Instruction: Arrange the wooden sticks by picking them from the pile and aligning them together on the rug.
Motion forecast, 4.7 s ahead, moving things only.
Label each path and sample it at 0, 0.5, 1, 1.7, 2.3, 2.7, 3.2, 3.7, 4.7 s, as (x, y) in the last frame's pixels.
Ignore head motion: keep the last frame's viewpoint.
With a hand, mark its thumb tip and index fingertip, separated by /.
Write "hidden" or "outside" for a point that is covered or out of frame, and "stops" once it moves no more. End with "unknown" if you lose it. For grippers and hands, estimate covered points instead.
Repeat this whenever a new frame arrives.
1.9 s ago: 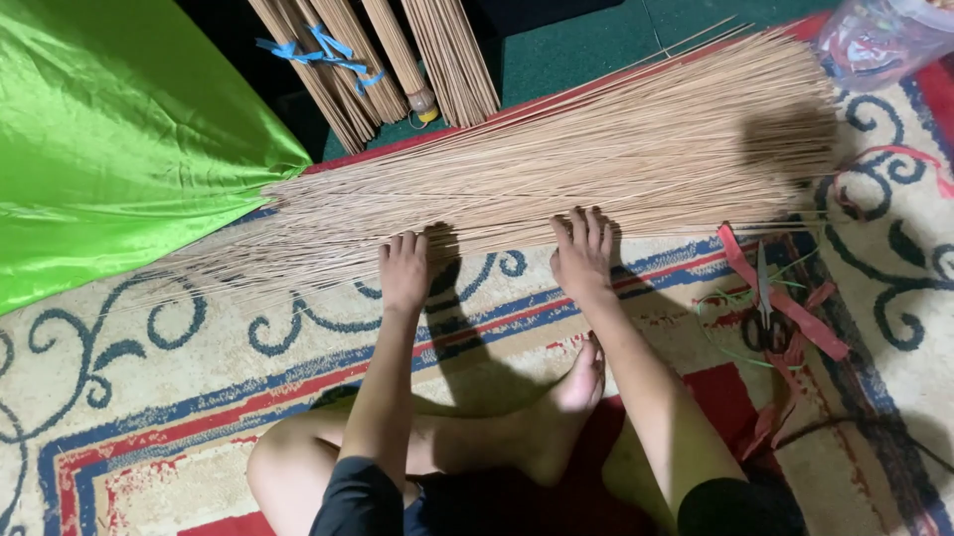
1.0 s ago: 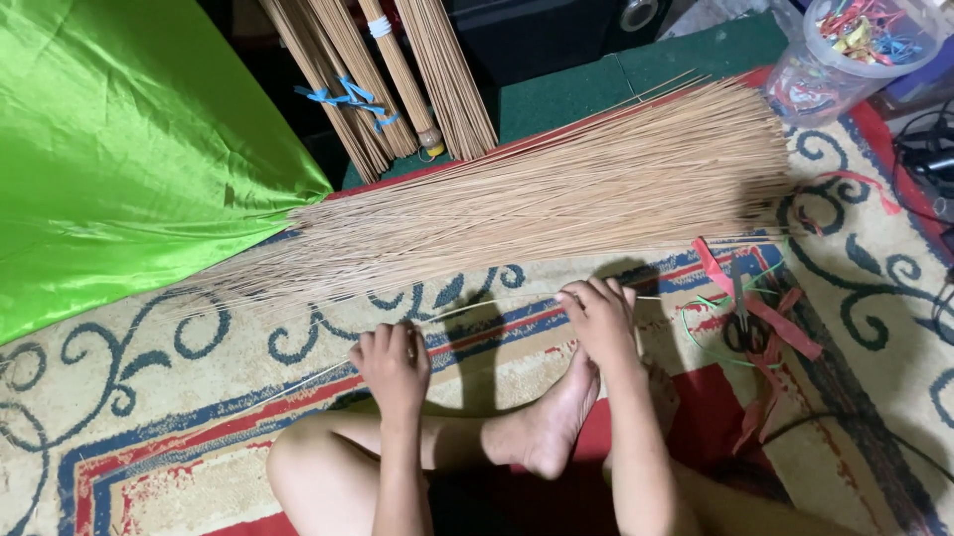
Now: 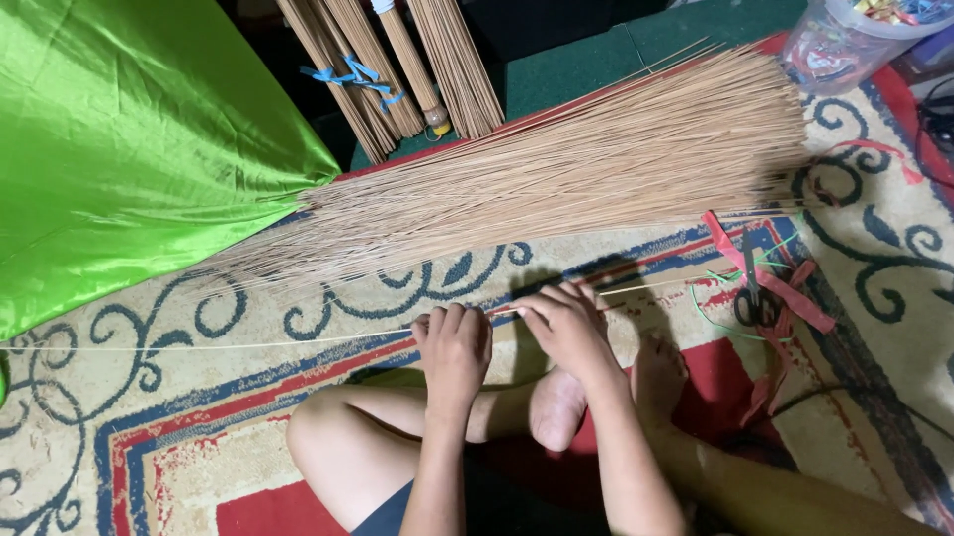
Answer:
thin wooden stick: (395, 332) (487, 310) (509, 291) (529, 291) (502, 313) (482, 317) (472, 319) (437, 322) (486, 305)
left hand: (481, 322)/(479, 326) (477, 329)/(471, 323) (438, 319)/(436, 324) (442, 323)/(441, 326) (466, 336)/(465, 339) (463, 324)/(463, 331) (483, 325)/(478, 332) (466, 320)/(463, 327) (440, 326)/(438, 332)
right hand: (522, 312)/(515, 308) (525, 310)/(521, 308) (566, 289)/(568, 286) (530, 298)/(536, 295) (506, 316)/(506, 311) (505, 318)/(502, 312) (506, 318)/(500, 312) (546, 308)/(539, 303) (586, 295)/(584, 289)

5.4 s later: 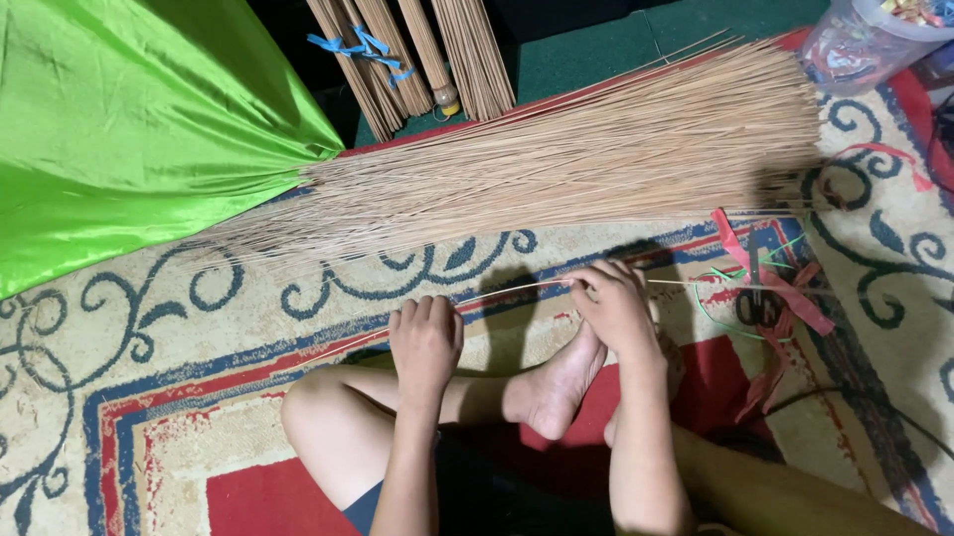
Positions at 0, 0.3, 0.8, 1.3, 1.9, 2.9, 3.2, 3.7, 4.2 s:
thin wooden stick: (484, 296) (474, 304) (497, 296) (469, 312) (407, 310) (431, 280) (411, 280) (428, 293) (424, 295)
left hand: (448, 312)/(445, 317) (461, 314)/(456, 319) (465, 309)/(462, 316) (479, 317)/(473, 322) (459, 302)/(458, 309) (430, 285)/(425, 289) (481, 279)/(476, 281) (455, 293)/(448, 296) (443, 296)/(434, 295)
right hand: (572, 287)/(567, 281) (533, 297)/(528, 292) (531, 298)/(528, 292) (497, 311)/(492, 307) (529, 301)/(524, 296) (552, 261)/(560, 260) (530, 283)/(532, 280) (547, 280)/(547, 278) (561, 283)/(556, 277)

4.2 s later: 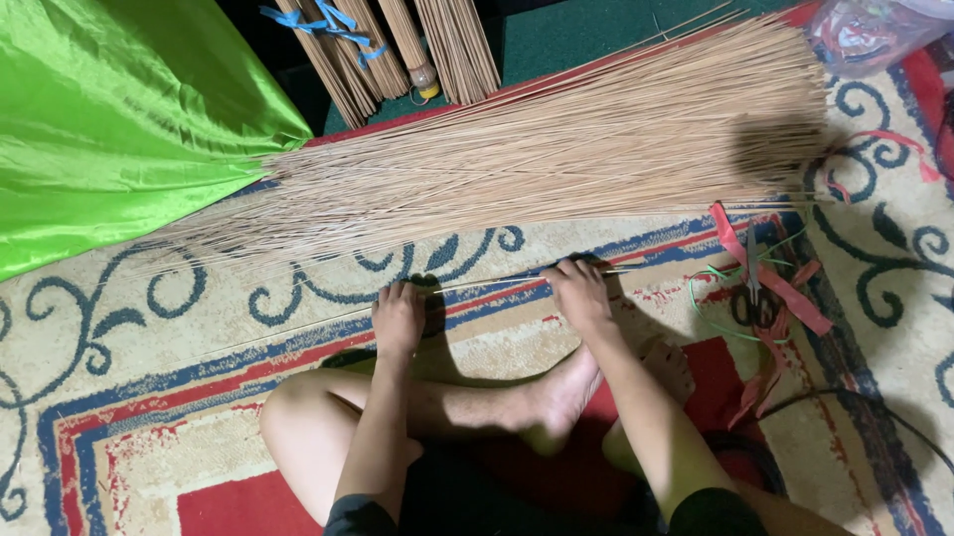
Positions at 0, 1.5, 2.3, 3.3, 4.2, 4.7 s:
thin wooden stick: (402, 298) (422, 309) stops
thin wooden stick: hidden hidden (417, 248) (406, 312) (442, 325) (456, 329)
left hand: (422, 299)/(412, 299) (419, 246)/(408, 236) (380, 261)/(364, 256) (395, 318)/(384, 322) (433, 332)/(426, 333) (449, 330)/(446, 334)
right hand: (548, 285)/(543, 279) (535, 244)/(529, 222) (540, 220)/(551, 210) (541, 298)/(542, 296) (534, 324)/(527, 318) (506, 325)/(499, 320)

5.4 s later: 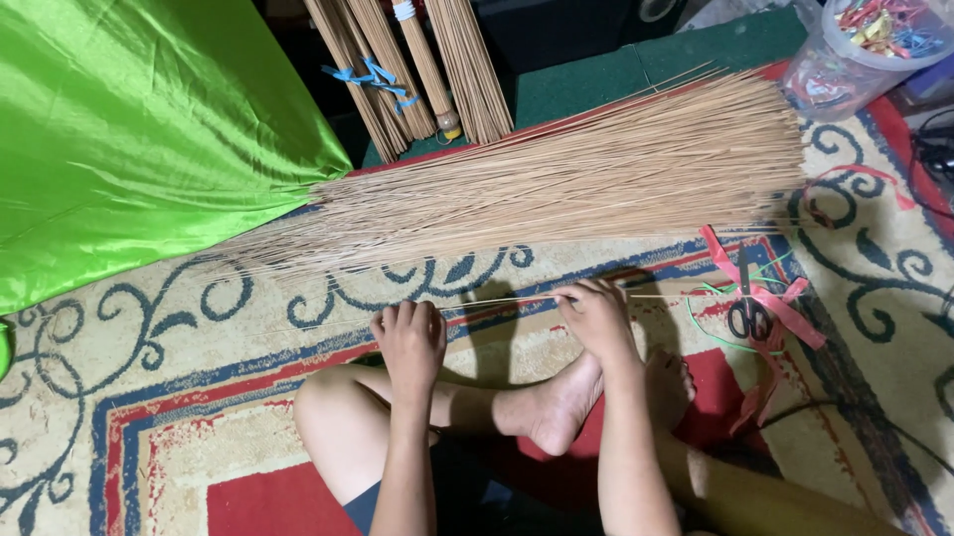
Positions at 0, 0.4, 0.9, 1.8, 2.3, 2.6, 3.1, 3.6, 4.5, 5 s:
thin wooden stick: (499, 301) (504, 297) (484, 312) (497, 305) (470, 316) (476, 304) (455, 318) (432, 322) (409, 326) (405, 328)
left hand: (433, 316)/(431, 315) (439, 308)/(440, 309) (462, 325)/(456, 327) (431, 326)/(429, 328) (449, 326)/(447, 328) (411, 330)/(404, 332) (437, 329)/(429, 336) (443, 332)/(435, 333) (451, 327)/(443, 330) (458, 331)/(450, 329)
right hand: (556, 300)/(551, 295) (539, 298)/(536, 292) (514, 311)/(512, 307) (540, 303)/(542, 300) (496, 314)/(497, 311) (534, 302)/(534, 299) (534, 306)/(530, 302) (527, 311)/(531, 307) (537, 315)/(540, 317) (521, 320)/(514, 315)

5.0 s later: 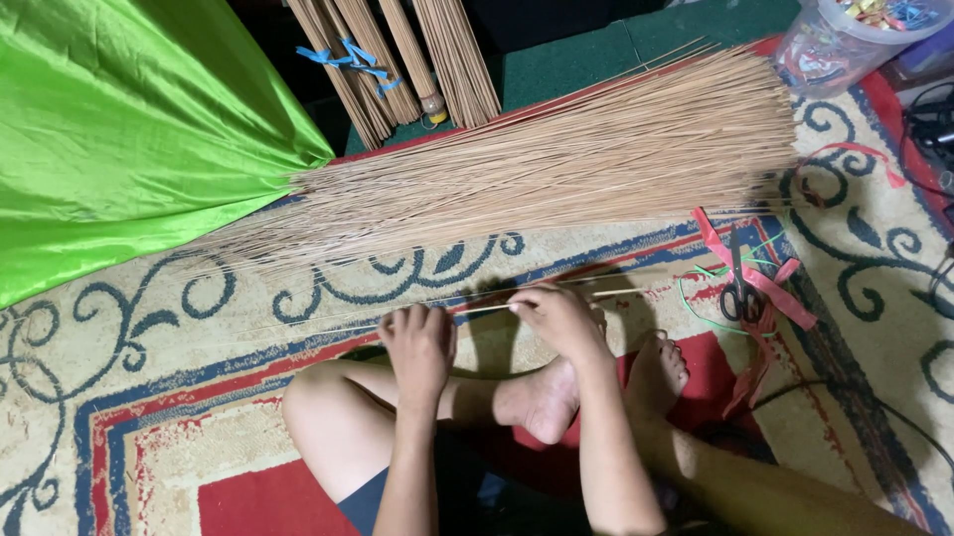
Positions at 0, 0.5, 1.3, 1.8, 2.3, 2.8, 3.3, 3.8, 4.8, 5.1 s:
thin wooden stick: (435, 299) (435, 299) (435, 299) (435, 299) (435, 299) (435, 299) (435, 299) (435, 299) (420, 303) (415, 309)
thin wooden stick: (395, 323) (428, 315) (445, 309) (479, 297) (449, 308) (452, 302) (401, 289) (411, 294) (413, 306) (407, 311)
left hand: (450, 325)/(442, 323) (455, 317)/(450, 321) (432, 320)/(428, 324) (431, 313)/(425, 321) (427, 322)/(420, 328) (420, 315)/(417, 320) (414, 295)/(413, 298) (426, 292)/(423, 295) (432, 305)/(424, 299) (431, 308)/(425, 305)
right hand: (515, 312)/(507, 307) (509, 306)/(506, 302) (529, 297)/(528, 290) (522, 300)/(515, 295) (520, 302)/(516, 296) (511, 296)/(505, 290) (509, 274)/(504, 273) (537, 280)/(535, 278) (555, 288)/(549, 280) (558, 295)/(560, 289)

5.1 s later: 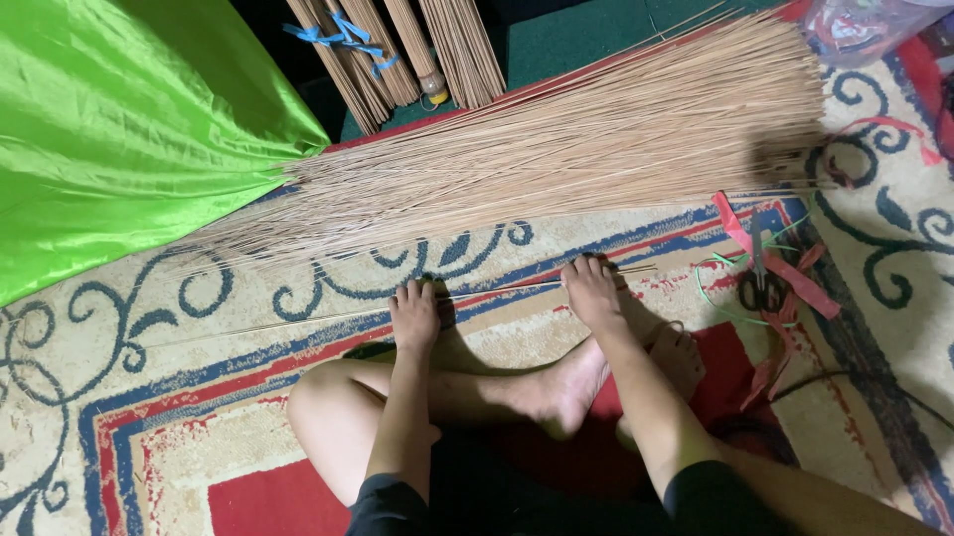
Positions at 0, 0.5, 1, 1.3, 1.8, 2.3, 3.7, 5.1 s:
thin wooden stick: (417, 302) (405, 293) (401, 299) (401, 299) (402, 299) (397, 303) (398, 293) (397, 295)
thin wooden stick: (410, 305) (398, 293) (396, 300) (397, 302) (397, 302) (393, 305) (393, 294) (393, 297)
left hand: (434, 301)/(428, 298) (371, 303)/(369, 304) (397, 310)/(392, 312) (400, 307)/(396, 312) (399, 313)/(393, 313) (407, 305)/(401, 311) (410, 296)/(405, 295) (412, 303)/(407, 298)
right hand: (566, 285)/(569, 278) (594, 260)/(603, 259) (662, 210)/(662, 187) (697, 204)/(685, 183) (677, 206)/(655, 192) (678, 221)/(678, 202) (566, 269)/(574, 269) (646, 237)/(639, 216)

